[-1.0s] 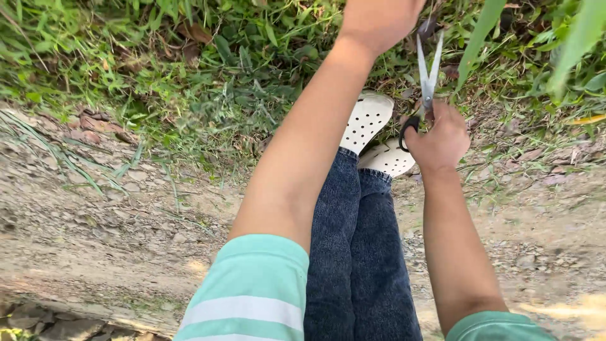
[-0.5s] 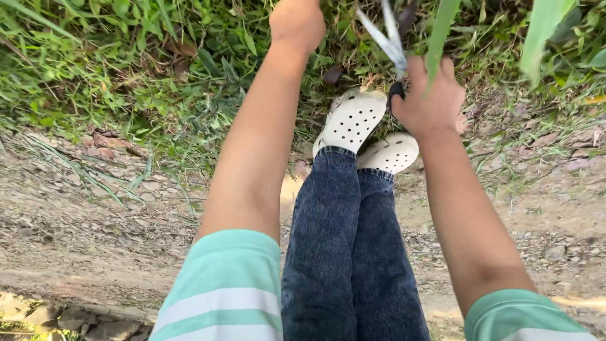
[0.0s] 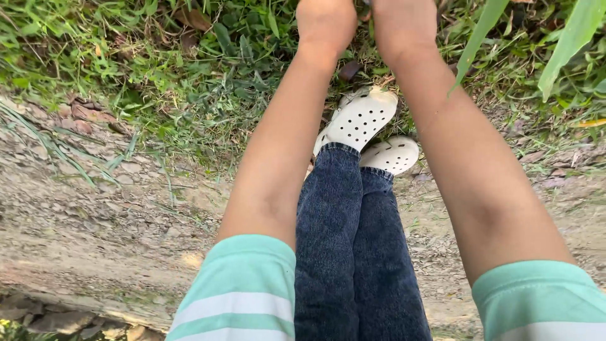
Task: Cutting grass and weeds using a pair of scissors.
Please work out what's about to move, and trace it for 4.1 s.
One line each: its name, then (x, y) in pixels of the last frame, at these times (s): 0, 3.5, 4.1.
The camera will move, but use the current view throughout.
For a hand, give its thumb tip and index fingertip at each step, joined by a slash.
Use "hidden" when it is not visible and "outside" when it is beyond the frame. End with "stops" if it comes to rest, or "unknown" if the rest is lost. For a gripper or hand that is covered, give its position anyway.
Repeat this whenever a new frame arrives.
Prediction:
black-handled scissors: (367, 3) outside (464, 81)
right hand: (387, 19)/(383, 10) (417, 9)/outside (441, 102)/(466, 97)

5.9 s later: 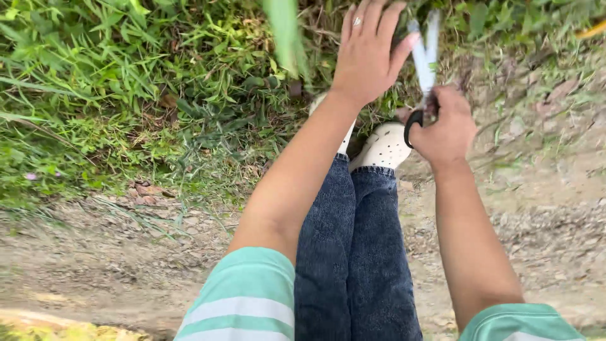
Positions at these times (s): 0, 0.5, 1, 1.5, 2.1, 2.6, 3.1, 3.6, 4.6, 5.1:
black-handled scissors: (427, 88) (475, 125) (444, 126) (451, 68) (443, 128) (429, 102) (429, 79) (467, 131) (498, 124) (501, 69)
bunch of leafy green weeds: hidden hidden (443, 61) (444, 61) (442, 58) (424, 70) (426, 98) (453, 108) hidden hidden
left hand: (410, 37)/(398, 2) (456, 49)/(463, 21) (441, 62)/(438, 55) (441, 60)/(442, 50) (435, 45)/(415, 34) (406, 69)/(407, 52) (424, 89)/(413, 83) (445, 70)/(436, 84) unknown
right hand: (409, 115)/(432, 99) (438, 137)/(474, 129) (419, 141)/(447, 133) (448, 81)/(462, 70) (426, 140)/(442, 134) (417, 113)/(441, 99) (426, 126)/(435, 119) (433, 146)/(450, 144) (467, 129)/(484, 136) (488, 80)/(517, 71)

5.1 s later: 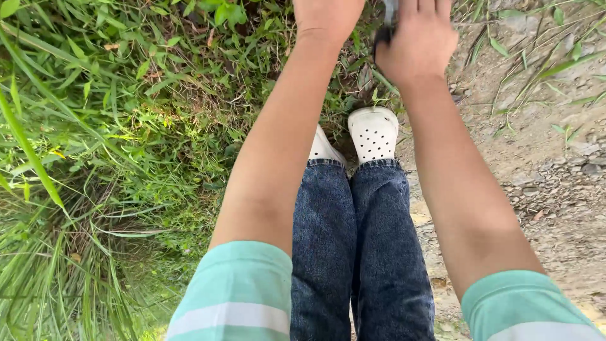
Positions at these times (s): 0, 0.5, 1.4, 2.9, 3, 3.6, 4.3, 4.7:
black-handled scissors: (389, 17) (399, 34) (400, 90) hidden hidden hidden hidden hidden
right hand: (386, 34)/(407, 6) (388, 61)/(407, 40) (392, 117)/(408, 108) unknown

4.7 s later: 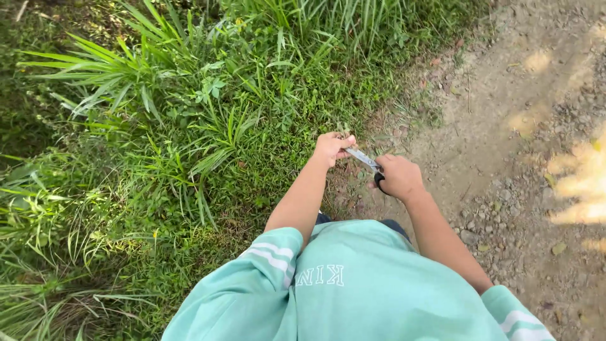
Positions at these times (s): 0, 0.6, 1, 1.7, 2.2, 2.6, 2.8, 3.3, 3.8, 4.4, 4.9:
black-handled scissors: (371, 164) (371, 144) (393, 136) (392, 123) (389, 129) (397, 123) (394, 125) (385, 137) (390, 128) (380, 136) (417, 111)
tuft of dry grass strands: (343, 135) (327, 123) (308, 119) hidden hidden hidden hidden hidden hidden hidden hidden
left hand: (353, 137)/(350, 136) (339, 125)/(333, 123) (321, 118)/(314, 115) (383, 129)/(379, 113) (365, 132)/(365, 124) (374, 119)/(345, 87) (381, 123)/(368, 96) (354, 125)/(351, 122) (347, 125)/(337, 118) (337, 104)/(340, 109) (354, 104)/(351, 102)
right hand: (374, 181)/(378, 166) (378, 162)/(380, 146) (396, 155)/(398, 136) (386, 148)/(397, 124) (383, 153)/(386, 135) (410, 125)/(391, 129) (408, 125)/(390, 132) (395, 142)/(384, 148) (389, 154)/(392, 130) (383, 152)/(382, 131) (407, 129)/(417, 123)

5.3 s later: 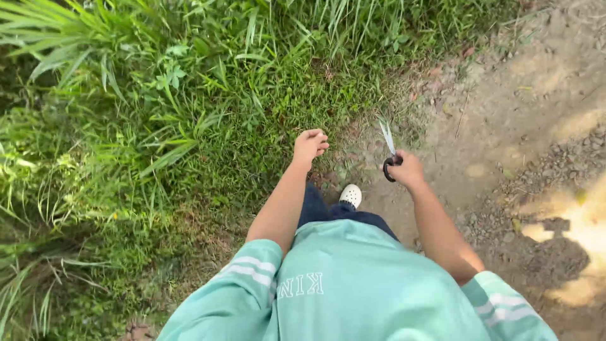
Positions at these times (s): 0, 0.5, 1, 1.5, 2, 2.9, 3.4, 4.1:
black-handled scissors: (393, 152) (391, 104) (388, 55) (383, 37) (369, 68) (359, 85) (350, 85) (340, 85)
left hand: (321, 137)/(320, 135) (319, 101)/(318, 99) (334, 57)/(332, 56) (341, 62)/(340, 62) (353, 87)/(352, 89) (343, 98)/(341, 97) (323, 98)/(312, 95) (314, 99)/(302, 99)
right hand: (384, 170)/(393, 162) (381, 110)/(388, 113) (382, 64)/(389, 64) (380, 44)/(388, 45) (368, 74)/(375, 73) (363, 92)/(361, 84) (354, 92)/(354, 84) (342, 95)/(345, 85)

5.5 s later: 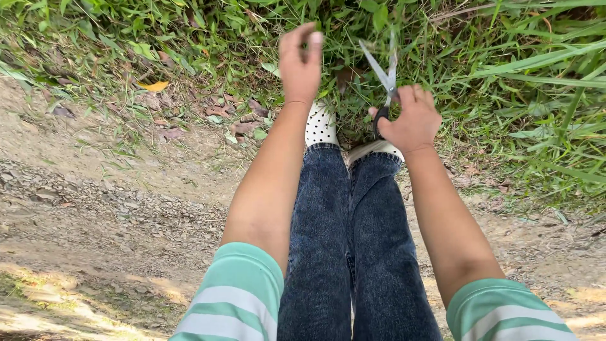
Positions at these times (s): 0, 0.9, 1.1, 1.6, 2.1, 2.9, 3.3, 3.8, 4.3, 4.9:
black-handled scissors: (391, 91) (395, 21) (382, 19) (384, 101) (425, 74) (422, 123) (414, 146) (419, 161) (404, 118) (407, 147)
handful of green grass: hidden hidden hidden hidden (368, 44) (359, 58) (410, 89) hidden hidden hidden
small wisp of grass stems: hidden hidden hidden hidden hidden hidden hidden (393, 92) (376, 91) (343, 76)
left hand: (320, 41)/(313, 26) (324, 27)/(291, 1) (337, 37)/(322, 9) (338, 33)/(329, 11) (379, 70)/(386, 44) (372, 55)/(364, 59) (407, 57)/(395, 67) (385, 91)/(383, 97) (383, 90)/(381, 102) (360, 79)/(347, 63)
right hand: (371, 111)/(393, 102) (395, 48)/(409, 17) (393, 32)/(393, 14) (370, 115)/(389, 107) (417, 94)/(438, 71) (398, 136)/(418, 135) (388, 160)/(409, 155) (394, 172)/(409, 168) (417, 119)/(398, 127) (417, 158)/(400, 161)

